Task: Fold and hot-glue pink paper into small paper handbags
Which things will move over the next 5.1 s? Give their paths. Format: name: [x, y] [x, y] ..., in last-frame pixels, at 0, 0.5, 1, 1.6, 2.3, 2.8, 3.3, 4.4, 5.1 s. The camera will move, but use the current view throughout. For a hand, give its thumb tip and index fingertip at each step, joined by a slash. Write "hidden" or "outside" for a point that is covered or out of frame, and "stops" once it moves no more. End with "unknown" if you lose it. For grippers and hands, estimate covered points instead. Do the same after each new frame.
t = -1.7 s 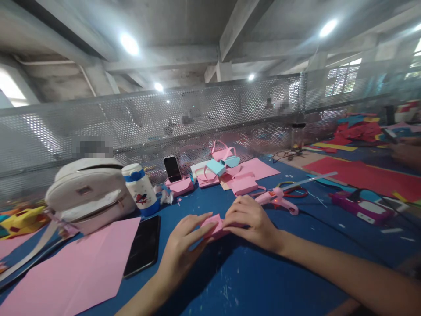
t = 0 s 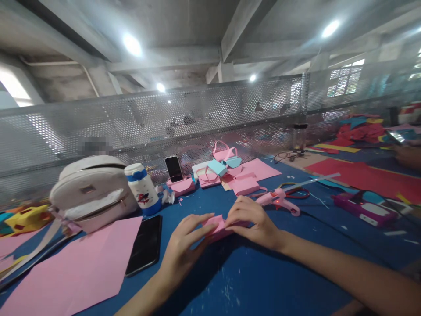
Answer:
folded pink paper bag body: [220, 228] [221, 228] [219, 227] [220, 229] [216, 234] [214, 236] [216, 234] [220, 233] [217, 236]
left hand: [211, 233]/[220, 225] [208, 230]/[219, 221] [209, 231]/[218, 219] [213, 235]/[222, 224] [220, 228]/[223, 228] [223, 233]/[225, 237] [221, 234]/[223, 238] [221, 230]/[228, 238] [222, 223]/[226, 230]

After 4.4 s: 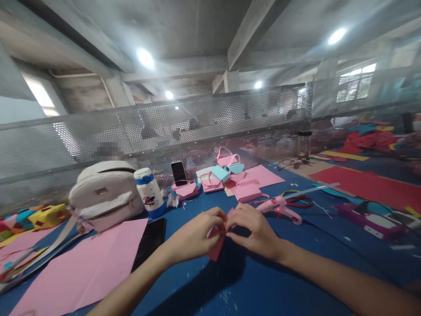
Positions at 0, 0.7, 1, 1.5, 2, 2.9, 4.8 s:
left hand: [220, 233]/[228, 241] [222, 227]/[225, 234] [218, 226]/[222, 232] [218, 224]/[222, 231] stops
right hand: [225, 231]/[227, 233] [226, 226]/[224, 229] [231, 226]/[226, 230] [231, 239]/[221, 242] [231, 228]/[221, 235] [229, 235]/[231, 244] unknown

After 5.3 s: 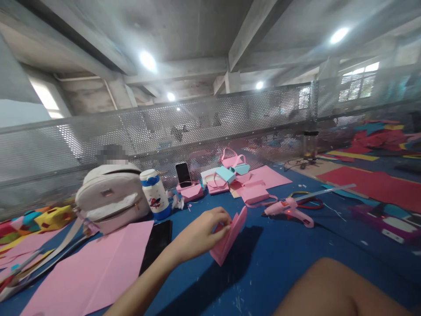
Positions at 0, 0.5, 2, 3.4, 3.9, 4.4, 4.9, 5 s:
folded pink paper bag body: [229, 237] [228, 238] [230, 235] [232, 227] stops
left hand: [230, 227]/[234, 234] [229, 226]/[233, 233] [233, 236]/[230, 211] [226, 213]/[231, 204] [227, 215]/[231, 205] [228, 216]/[232, 206] stops

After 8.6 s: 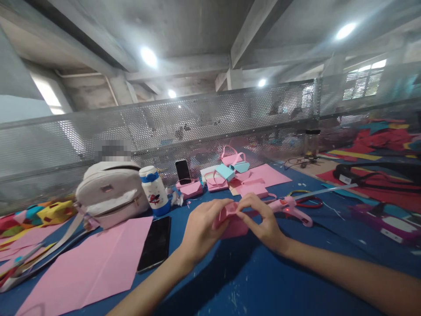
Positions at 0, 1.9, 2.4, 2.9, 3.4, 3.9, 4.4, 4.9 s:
folded pink paper bag body: [232, 224] [224, 236] [224, 238] [227, 234] [226, 235] stops
right hand: [239, 211]/[239, 216] [231, 224]/[232, 228] [230, 229]/[230, 231] [233, 223]/[233, 226] [231, 232]/[232, 236] [231, 239]/[232, 243] stops

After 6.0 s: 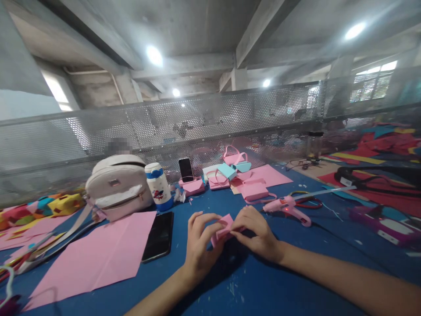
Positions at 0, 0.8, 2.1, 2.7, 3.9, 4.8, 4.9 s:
left hand: [221, 229]/[225, 228] [221, 228]/[224, 232] [225, 229]/[228, 236] [224, 231]/[224, 236] [220, 233]/[229, 231] [220, 238]/[228, 238] [220, 238]/[228, 237]

